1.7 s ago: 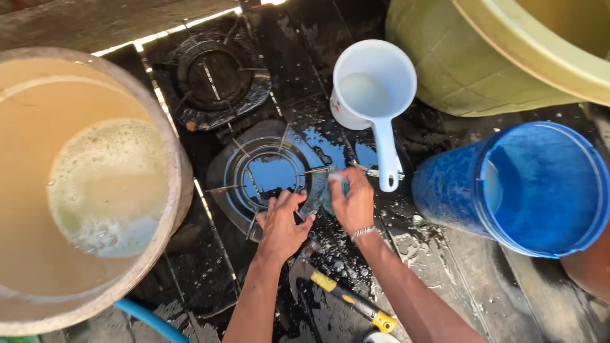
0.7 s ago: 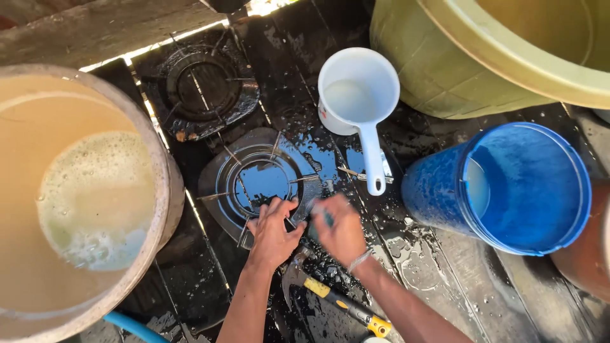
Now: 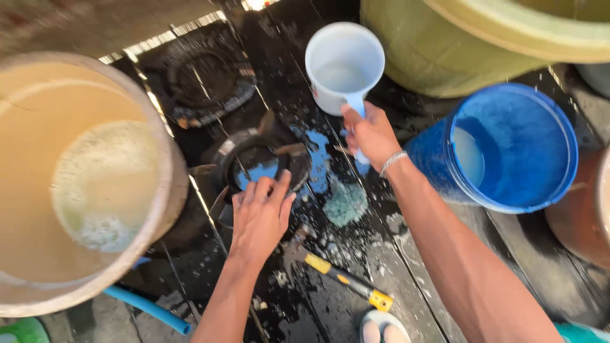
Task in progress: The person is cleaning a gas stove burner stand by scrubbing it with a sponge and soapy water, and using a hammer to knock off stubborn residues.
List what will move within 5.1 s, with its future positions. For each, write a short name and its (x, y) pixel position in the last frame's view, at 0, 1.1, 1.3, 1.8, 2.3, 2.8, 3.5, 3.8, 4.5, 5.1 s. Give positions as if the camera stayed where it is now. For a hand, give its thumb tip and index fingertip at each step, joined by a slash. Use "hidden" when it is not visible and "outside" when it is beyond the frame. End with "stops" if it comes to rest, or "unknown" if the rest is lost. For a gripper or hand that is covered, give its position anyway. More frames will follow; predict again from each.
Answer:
black metal stove burner stand: (255, 170) (213, 174) (215, 169) (237, 173) (246, 170) (247, 166) (281, 163) (277, 149) (289, 139) (282, 151)
white plastic water dipper: (344, 69) (301, 70) (325, 55) (289, 30) (225, 49) (239, 45) outside outside outside outside
left hand: (293, 197)/(287, 173) (259, 166)/(255, 147) (248, 173)/(258, 143) (215, 122)/(218, 111) (232, 129)/(233, 122) (245, 136)/(248, 107) (284, 209)/(303, 183) (277, 203)/(289, 175) (276, 146)/(274, 146) (233, 95)/(238, 84)
right hand: (342, 106)/(345, 118) (352, 146)/(374, 121) (368, 130)/(387, 98) (345, 112)/(362, 75) (291, 121)/(311, 93) (315, 121)/(327, 87) outside (502, 20)/(516, 27) outside (318, 77)/(333, 79)

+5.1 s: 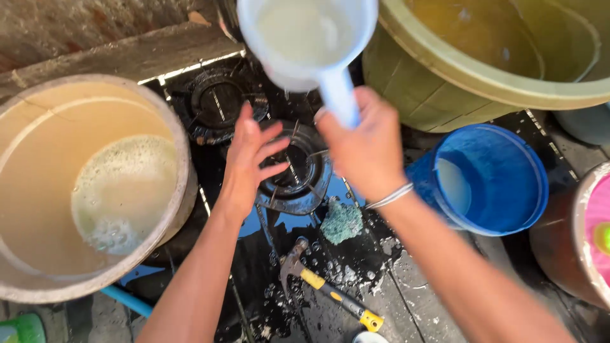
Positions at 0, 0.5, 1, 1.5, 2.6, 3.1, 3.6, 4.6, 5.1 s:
black metal stove burner stand: (289, 169) (286, 184) (283, 175) (279, 172) (283, 169) (281, 171) (264, 176) (237, 213) (237, 213)
green scouring sponge: (341, 222) (341, 222) (341, 222) (341, 222) (341, 222) (341, 222) (358, 227) (256, 196) (163, 196)
white plastic water dipper: (307, 36) (250, 117) (237, 98) (299, 96) (350, 103) (351, 110) stops
tan plastic basin: (88, 189) (88, 189) (88, 189) (88, 189) (88, 189) (88, 189) (88, 189) (75, 192) (96, 185)
left hand: (253, 122)/(256, 114) (219, 150)/(200, 108) (218, 132)/(181, 93) (282, 180)/(263, 158) (245, 186)/(239, 186) (292, 224)/(274, 197) (258, 194)/(256, 196) (106, 252)/(92, 265) (124, 286)/(107, 284)
right hand: (322, 112)/(333, 114) (271, 163)/(275, 177) (266, 155)/(259, 163) (320, 135)/(330, 142) (356, 124)/(355, 143) (322, 229)/(327, 205) (372, 219)/(350, 217) (256, 187)/(249, 181) (177, 214)/(166, 182)

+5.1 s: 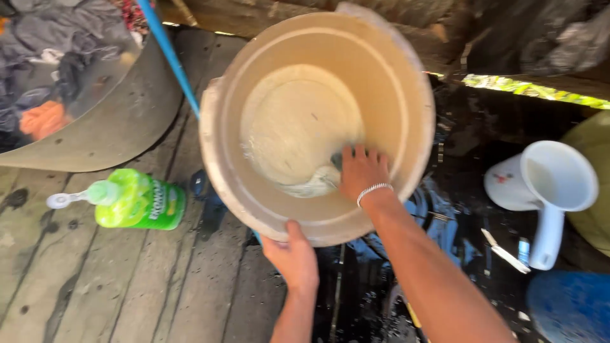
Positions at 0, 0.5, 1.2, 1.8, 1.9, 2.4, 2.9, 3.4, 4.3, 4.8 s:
black metal stove burner stand: (405, 217) (405, 217) (412, 193) (419, 199) (416, 203) stops
green scouring sponge: (338, 160) (327, 159) (447, 228) (472, 245) (496, 252) (446, 216) (394, 196) (386, 193) (380, 189) (373, 195)
tan plastic basin: (316, 126) (300, 119) (310, 118) stops
left hand: (291, 222)/(275, 210) (281, 204)/(268, 192) (421, 248)/(412, 222) (420, 254)/(415, 230) (423, 251)/(406, 229) (400, 243)/(387, 224) (389, 238)/(371, 206) (390, 238)/(371, 206) (391, 241)/(372, 210) (388, 241)/(372, 212)
right hand: (343, 183)/(349, 150) (340, 150)/(332, 147) (448, 249)/(441, 224) (475, 248)/(472, 238) (504, 249)/(496, 239) (441, 215)/(446, 200) (391, 216)/(383, 192) (386, 203)/(392, 184) (380, 189)/(396, 179) (377, 194)/(392, 191)

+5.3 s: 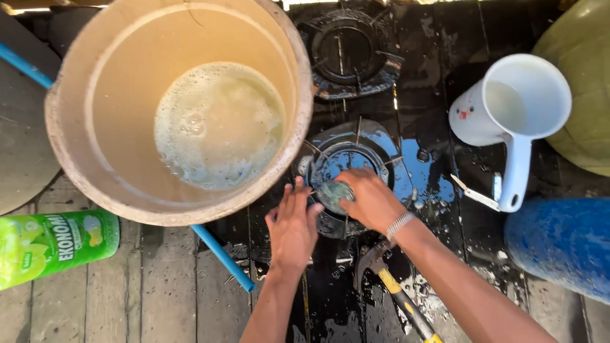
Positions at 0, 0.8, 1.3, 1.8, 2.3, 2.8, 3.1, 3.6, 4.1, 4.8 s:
black metal stove burner stand: (351, 178) (348, 189) (349, 188) (352, 188) (353, 184) (353, 184) (351, 184) (344, 185) (347, 191) (357, 191)
green scouring sponge: (333, 194) (327, 206) (325, 196) (330, 204) (328, 201) (342, 181) (356, 182) (375, 184) (429, 198) (394, 207)
left hand: (318, 205)/(308, 191) (297, 199)/(301, 183) (300, 199)/(303, 189) (302, 207)/(309, 188) (306, 202)/(314, 192) (312, 198)/(315, 179) (310, 199)/(310, 188) (316, 213)/(311, 212) (311, 193)/(290, 184) (347, 203)/(313, 180)
right hand: (343, 202)/(343, 179) (325, 214)/(326, 191) (329, 197)/(320, 181) (331, 214)/(331, 193) (330, 210)/(330, 188) (341, 188)/(346, 174) (369, 177)/(366, 155) (368, 178)/(373, 160) (420, 194)/(442, 168) (390, 227)/(387, 199)

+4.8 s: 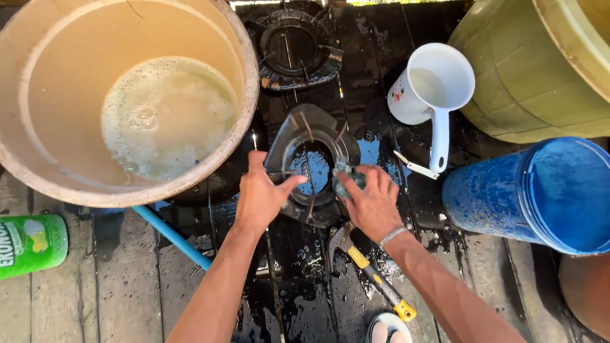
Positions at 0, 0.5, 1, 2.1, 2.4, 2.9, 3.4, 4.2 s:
black metal stove burner stand: (311, 167) (312, 166) (313, 170) (313, 175) (308, 158) (301, 192) (318, 178) (321, 178)
green scouring sponge: (346, 181) (340, 186) (340, 191) (350, 190) (361, 199) (340, 195) (351, 188) (348, 200)
left hand: (303, 178)/(270, 161) (294, 180)/(297, 174) (296, 185)/(303, 178) (294, 195)/(299, 183) (301, 181)/(301, 169) (255, 212)/(276, 203) (303, 174)/(306, 174) (304, 183)/(310, 178)
right hand: (344, 199)/(339, 174) (352, 203)/(342, 182) (354, 204)/(343, 190) (363, 205)/(350, 185) (370, 205)/(366, 185) (352, 217)/(340, 194) (361, 203)/(351, 179) (361, 223)/(353, 214)

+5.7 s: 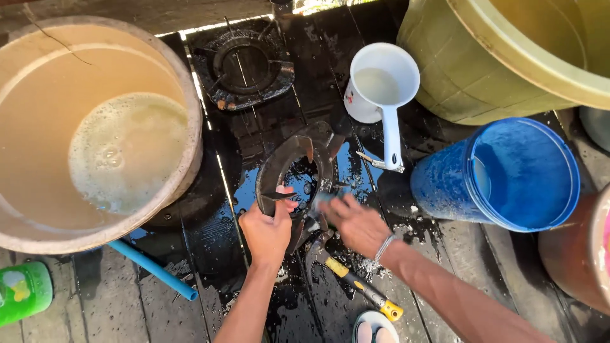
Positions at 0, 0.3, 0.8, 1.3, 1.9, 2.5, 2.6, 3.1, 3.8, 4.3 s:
black metal stove burner stand: (298, 183) (299, 183) (297, 187) (289, 185) (287, 189) (293, 201) (289, 201) (277, 180) (284, 182) (285, 188)
green scouring sponge: (322, 206) (320, 208) (326, 202) (327, 205) (350, 191) (342, 192) (339, 193) (343, 187) (320, 197) (318, 198)
left hand: (280, 193)/(288, 191) (280, 196)/(286, 189) (283, 196)/(287, 193) (273, 198)/(278, 194) (270, 208)/(267, 193) (256, 189)/(274, 190) (252, 176)/(271, 191) (267, 191)/(269, 183) (266, 202)/(265, 201) (262, 182)/(247, 182)
right hand: (345, 226)/(320, 202) (339, 226)/(316, 204) (347, 219)/(328, 193) (346, 232)/(319, 205) (360, 198)/(349, 174) (348, 206)/(340, 183) (346, 206)/(338, 184) (347, 195)/(344, 173) (339, 219)/(317, 190) (339, 223)/(317, 192)

